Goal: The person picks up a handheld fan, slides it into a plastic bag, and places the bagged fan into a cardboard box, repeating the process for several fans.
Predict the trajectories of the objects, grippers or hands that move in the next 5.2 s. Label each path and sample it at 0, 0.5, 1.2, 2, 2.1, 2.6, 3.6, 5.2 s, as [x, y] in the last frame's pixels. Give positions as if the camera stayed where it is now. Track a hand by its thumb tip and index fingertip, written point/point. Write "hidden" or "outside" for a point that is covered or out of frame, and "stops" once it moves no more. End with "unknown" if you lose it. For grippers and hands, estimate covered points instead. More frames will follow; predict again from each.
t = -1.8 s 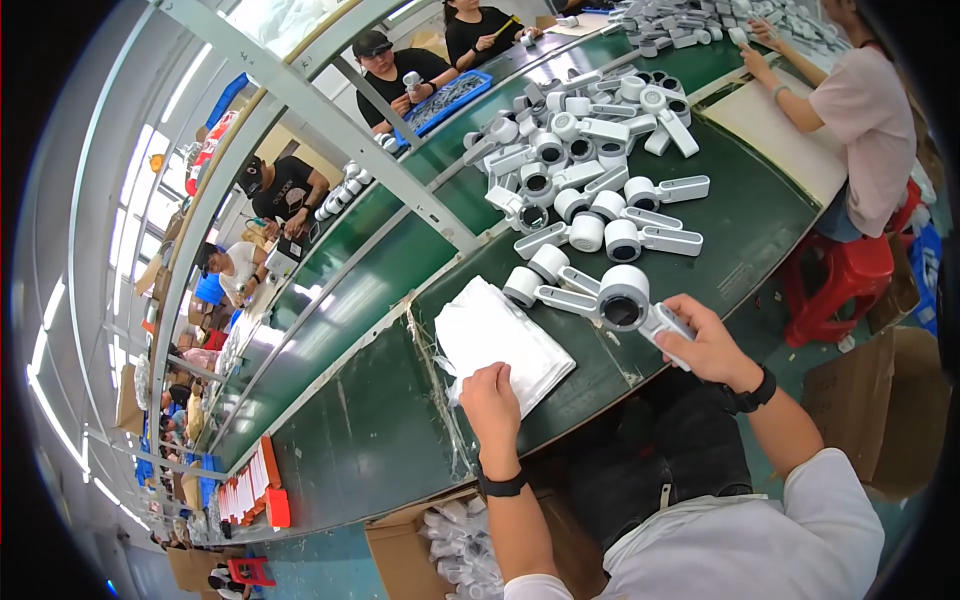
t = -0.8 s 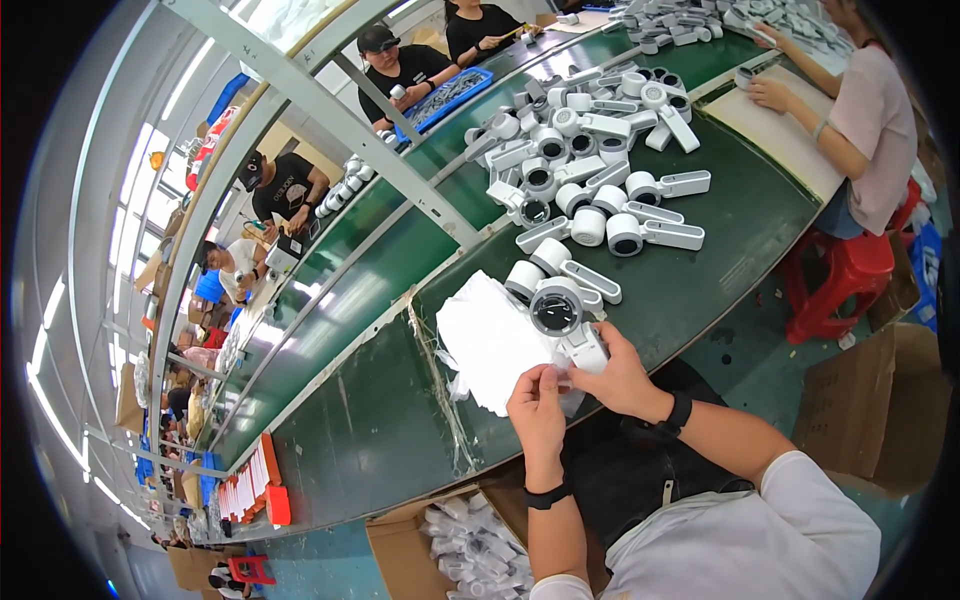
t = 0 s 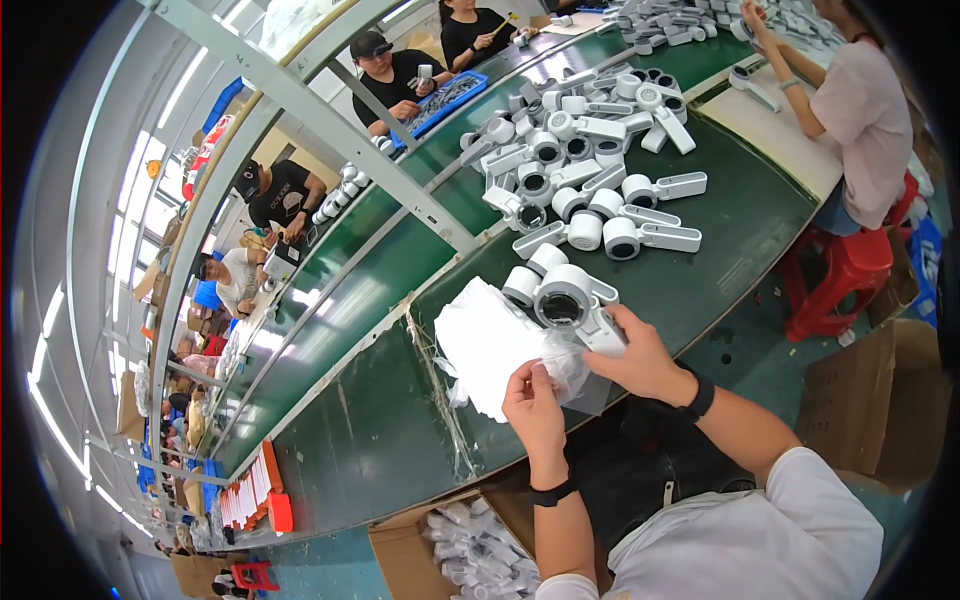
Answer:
white handheld fan: [581, 312] [610, 387] [583, 347] [473, 415] [481, 415] [467, 419] [390, 442] [390, 442]
white handheld fan: [525, 286] [525, 286] [525, 286] [525, 286] [525, 286] [525, 286] [534, 287] [601, 315]
clear plastic bag: [566, 371] [579, 353] [581, 345] [473, 415] [481, 415] [471, 416] [390, 442] [390, 442]
clear plastic bag: hidden hidden hidden [574, 352] [574, 352] [574, 352] [581, 361] [570, 371]
left hand: [539, 365]/[543, 362] [552, 371]/[552, 364] [620, 407]/[621, 398] [508, 443]/[506, 417] [518, 448]/[524, 422] [488, 442]/[490, 419] [595, 391]/[585, 379] [568, 383]/[561, 367]
right hand: [589, 355]/[596, 314] [640, 395]/[599, 348] [597, 362]/[593, 323] [532, 428]/[515, 383] [521, 448]/[491, 397] [545, 395]/[536, 386] [555, 294]/[548, 278] [596, 360]/[602, 335]

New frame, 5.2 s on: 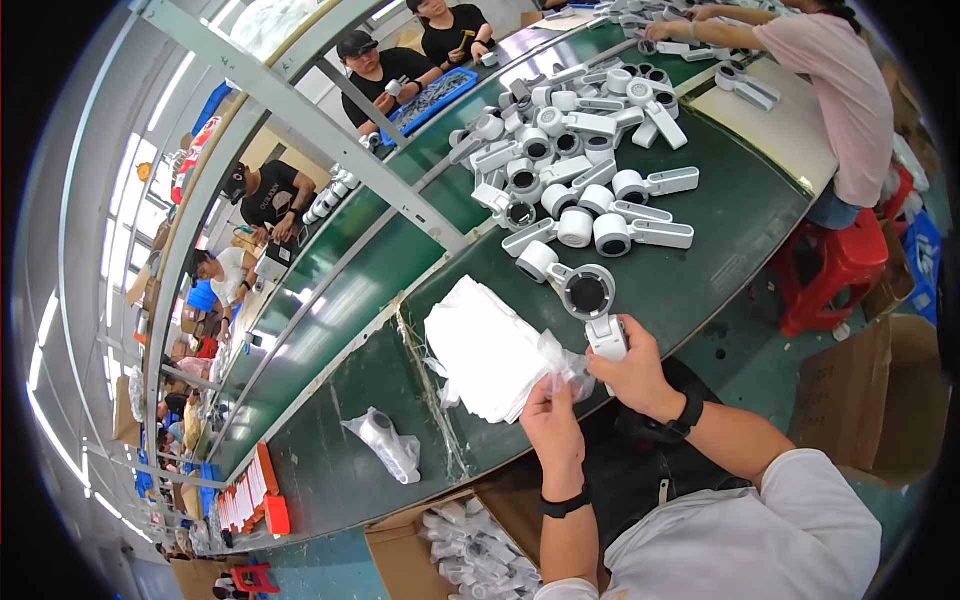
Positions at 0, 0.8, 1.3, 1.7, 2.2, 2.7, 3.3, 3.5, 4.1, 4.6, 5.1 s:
white handheld fan: [595, 312] [638, 402] [609, 359] [591, 350] [575, 362] [412, 459] [365, 461] stops
white handheld fan: [554, 270] [554, 270] [554, 270] [554, 270] [554, 270] [554, 270] [554, 270] [554, 270] [554, 270] [554, 270] [577, 270]
clear plastic bag: [564, 369] [601, 356] [588, 350] [585, 347] [579, 365] [419, 453] [365, 461] stops
left hand: [562, 381]/[555, 365] [577, 357]/[585, 353] [586, 366]/[575, 354] [612, 376]/[610, 372] [596, 393]/[575, 367] [453, 470]/[443, 459] [385, 476]/[374, 486] [389, 476]/[367, 485] [415, 475]/[392, 475] [460, 425]/[444, 422] [504, 365]/[501, 363]
right hand: [590, 358]/[597, 332] [664, 407]/[624, 337] [624, 380]/[613, 337] [613, 375]/[611, 329] [602, 372]/[594, 345] [571, 409]/[570, 405] [580, 390]/[579, 387] [581, 390]/[580, 386] [581, 391]/[581, 388] [584, 290]/[586, 256] [605, 312]/[597, 292]

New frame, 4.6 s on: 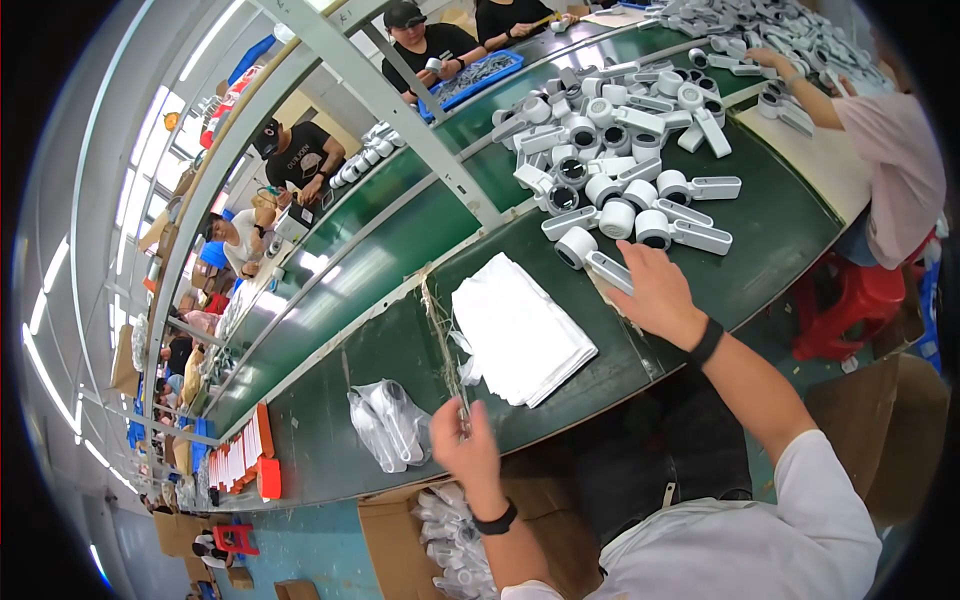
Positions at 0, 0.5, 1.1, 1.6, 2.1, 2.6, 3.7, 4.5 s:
white handheld fan: [593, 259] [612, 262] [604, 320] [596, 311] [609, 296] [651, 398] [605, 352] [333, 481]
clear plastic bag: hidden [519, 330] [551, 345] [581, 366] [578, 353] [615, 345] [610, 355] [330, 481]
left hand: [475, 407]/[459, 402] [525, 351]/[522, 348] [553, 358]/[552, 355] [561, 364]/[558, 355] [555, 365]/[557, 356] [582, 351]/[586, 345] [615, 389]/[594, 360] [368, 496]/[360, 495]
right hand: [617, 283]/[622, 249] [636, 308]/[629, 287] [598, 377]/[606, 334] [599, 358]/[610, 322] [610, 346]/[621, 309] [676, 408]/[655, 338] [622, 370]/[618, 341] [605, 379]/[603, 375]

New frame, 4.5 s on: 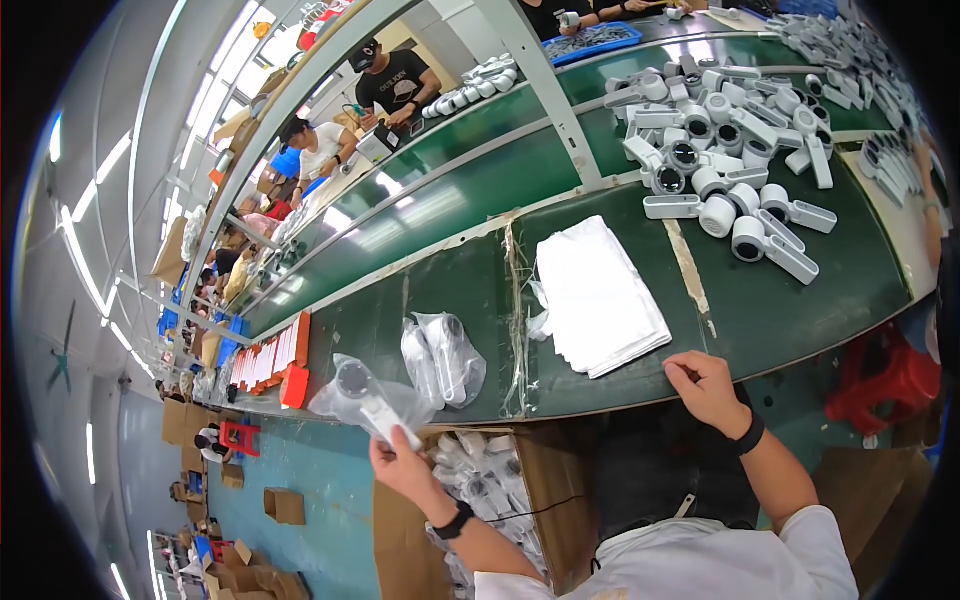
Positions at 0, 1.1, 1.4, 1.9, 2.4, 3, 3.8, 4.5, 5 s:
white handheld fan: [370, 402] [401, 366] stops
white handheld fan: [768, 246] [768, 246] [768, 246] [760, 260] [755, 322] [699, 327] [723, 316] [735, 322] [730, 402]
clear plastic bag: [370, 402] [399, 363] stops
clear plastic bag: hidden hidden hidden [600, 292] [605, 294] [639, 327] [664, 334] [673, 331] [681, 331]
left hand: [398, 425]/[389, 422] [427, 403]/[401, 385] [412, 398]/[384, 386] [604, 327]/[596, 314] [596, 313]/[592, 310] [651, 353]/[652, 351] [646, 352]/[645, 344] [645, 344]/[643, 334] [655, 335]/[656, 334]
right hand: [671, 369]/[669, 365] [673, 374]/[672, 368] [784, 277]/[796, 249] [776, 298]/[784, 288] [737, 372]/[736, 329] [670, 366]/[682, 338] [701, 347]/[711, 320] [712, 354]/[729, 323] [732, 418]/[730, 360]

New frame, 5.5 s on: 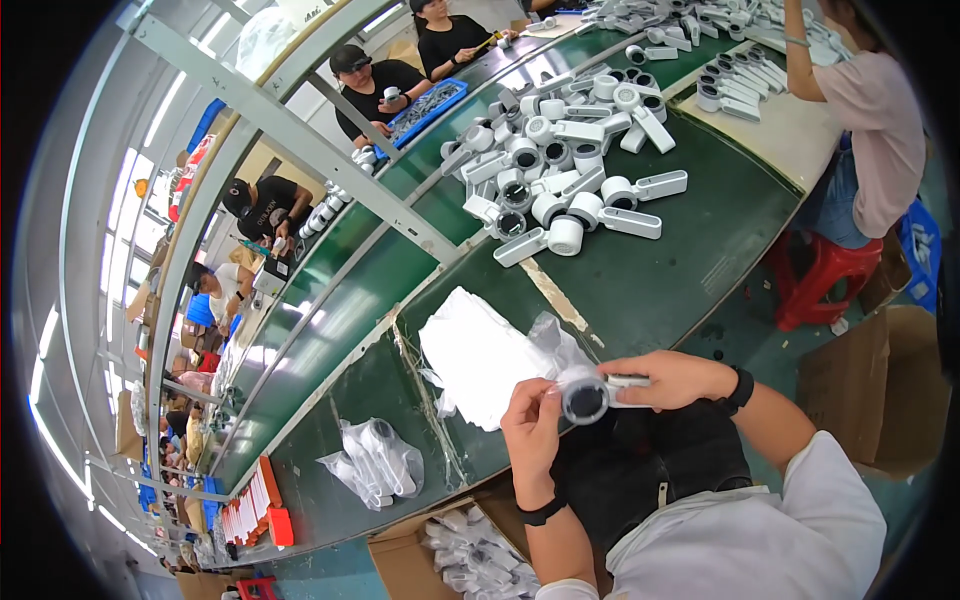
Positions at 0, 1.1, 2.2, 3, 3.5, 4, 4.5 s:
white handheld fan: [602, 393] [572, 365] [331, 513] [338, 480] stops
white handheld fan: [606, 216] [606, 216] [606, 216] [606, 216] [607, 219] [625, 235] [565, 335]
clear plastic bag: [564, 360] [572, 367] [332, 513] [338, 480] stops
clear plastic bag: hidden hidden hidden hidden [490, 351] [488, 353] [520, 371]
left hand: [556, 388]/[555, 382] [590, 398]/[586, 376] [346, 525]/[346, 527] [403, 452]/[392, 448] [501, 374]/[492, 372] [481, 373]/[479, 370] [525, 381]/[530, 377]
right hand: [622, 399]/[600, 368] [592, 371]/[592, 344] [597, 367]/[596, 365] [601, 352]/[599, 344] [637, 242]/[639, 220] [648, 275]/[639, 266] [560, 391]/[563, 346]

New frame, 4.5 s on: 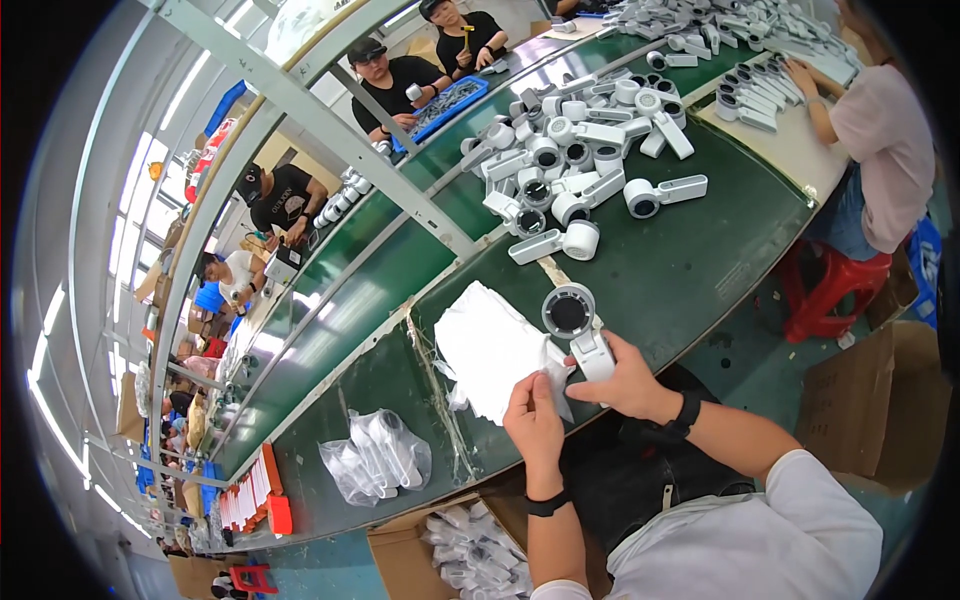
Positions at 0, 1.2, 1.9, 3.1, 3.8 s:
white handheld fan: [581, 333] [622, 364] [605, 381] [451, 457] [344, 487]
clear plastic bag: [534, 367] [568, 387] [575, 370] [469, 448] [343, 486]
left hand: [539, 378]/[543, 374] [540, 379]/[543, 375] [557, 379]/[557, 373] [476, 471]/[463, 455] [356, 497]/[345, 502]
right hand: [573, 388]/[578, 344] [637, 394]/[623, 352] [625, 397]/[605, 361] [590, 416]/[587, 414] [590, 386]/[590, 382]

